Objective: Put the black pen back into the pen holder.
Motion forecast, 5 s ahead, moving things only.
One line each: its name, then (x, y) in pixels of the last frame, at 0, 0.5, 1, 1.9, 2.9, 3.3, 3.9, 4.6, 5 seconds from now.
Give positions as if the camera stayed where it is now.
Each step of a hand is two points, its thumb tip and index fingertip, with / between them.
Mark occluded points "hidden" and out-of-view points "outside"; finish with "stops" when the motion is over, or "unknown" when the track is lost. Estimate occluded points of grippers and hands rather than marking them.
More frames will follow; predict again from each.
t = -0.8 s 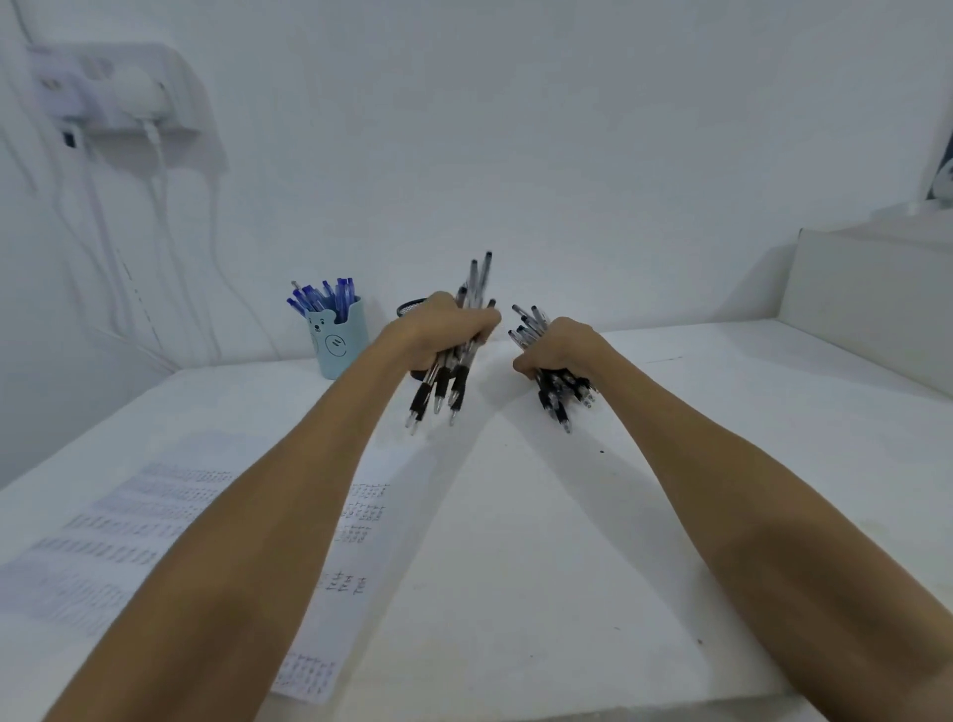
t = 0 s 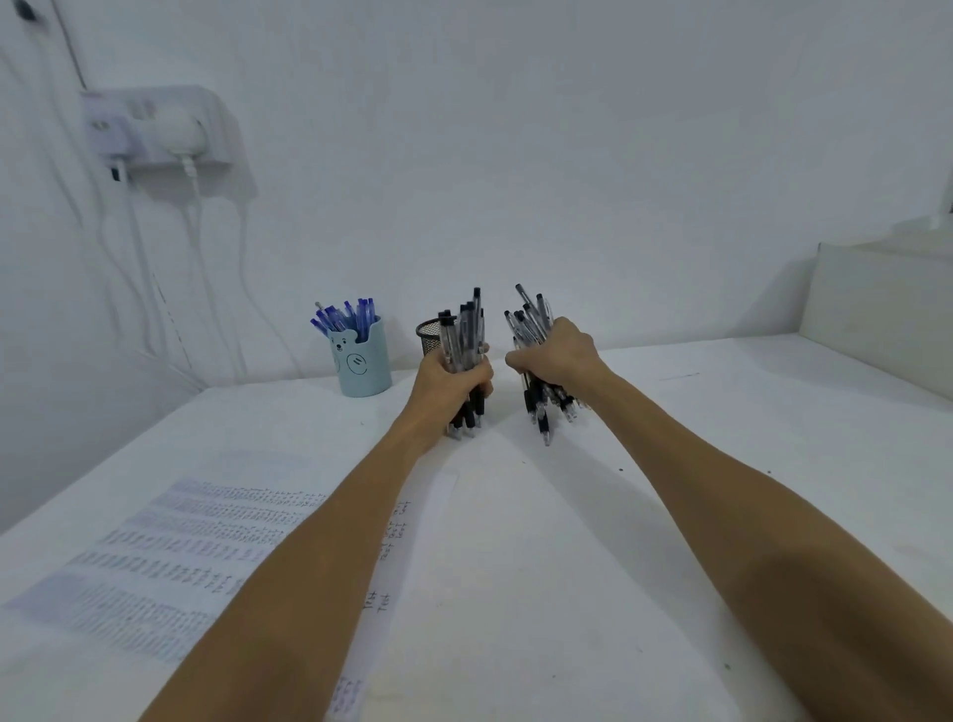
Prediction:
bunch of black pens: (465, 365) (454, 345) (459, 364) (403, 278) (437, 326) (438, 328) hidden hidden hidden
bunch of black pens: (541, 362) (516, 329) (514, 361) (490, 270) (451, 323) (452, 326) hidden hidden hidden
left hand: (493, 375)/(486, 360) (489, 340)/(487, 337) (491, 369)/(494, 360) (420, 270)/(420, 279) (409, 250)/(435, 276) (422, 258)/(440, 271) (434, 263)/(443, 265) (417, 266)/(435, 266) (403, 283)/(408, 288)
right hand: (518, 362)/(542, 351) (488, 334)/(517, 308) (481, 372)/(492, 356) (468, 262)/(482, 275) (465, 257)/(456, 285) (456, 267)/(455, 284) (470, 262)/(458, 251) (427, 290)/(464, 266) (436, 293)/(481, 272)

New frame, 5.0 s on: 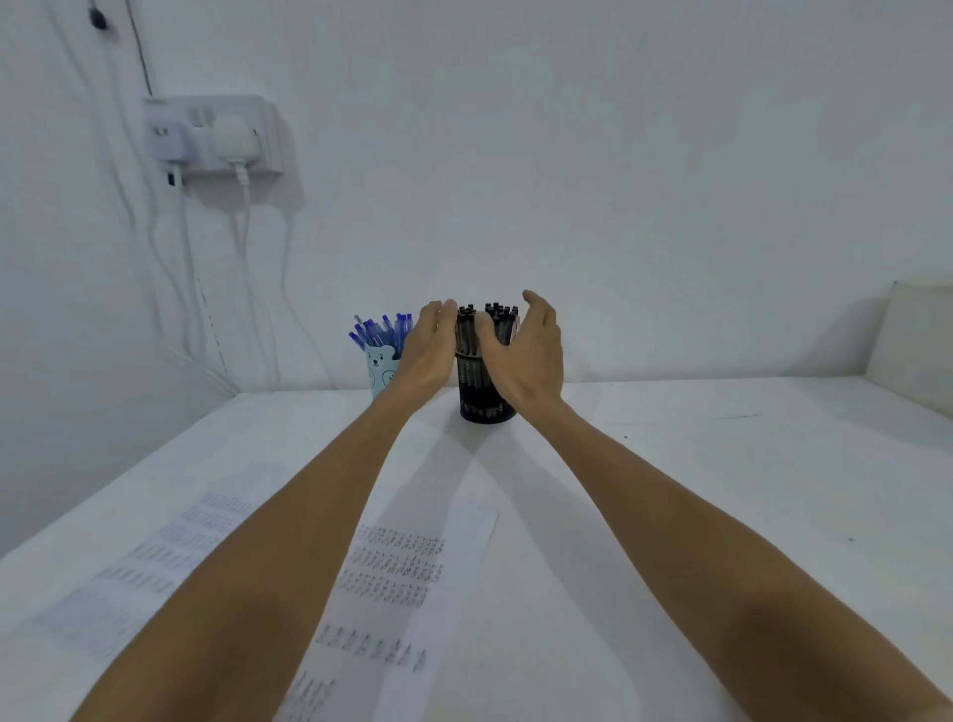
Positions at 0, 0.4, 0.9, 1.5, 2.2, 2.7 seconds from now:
sheet of paper with writing: (290, 588) (290, 588) (430, 541) (456, 504) (475, 511) (475, 511)
light blue bear cup with blue pens: (392, 371) (392, 371) (392, 371) (392, 371) (398, 374) (431, 409)
black mesh pen holder: (485, 387) (485, 387) (485, 387) (485, 387) (492, 384) (503, 408)
left hand: (449, 302)/(451, 306) (409, 401)/(412, 413) (402, 507)/(410, 477) (423, 462)/(419, 444) (429, 385)/(382, 372) (459, 424)/(410, 396)
right hand: (483, 314)/(528, 294) (436, 404)/(457, 384) (463, 502)/(494, 493) (506, 428)/(529, 430) (467, 385)/(516, 362) (475, 411)/(531, 384)

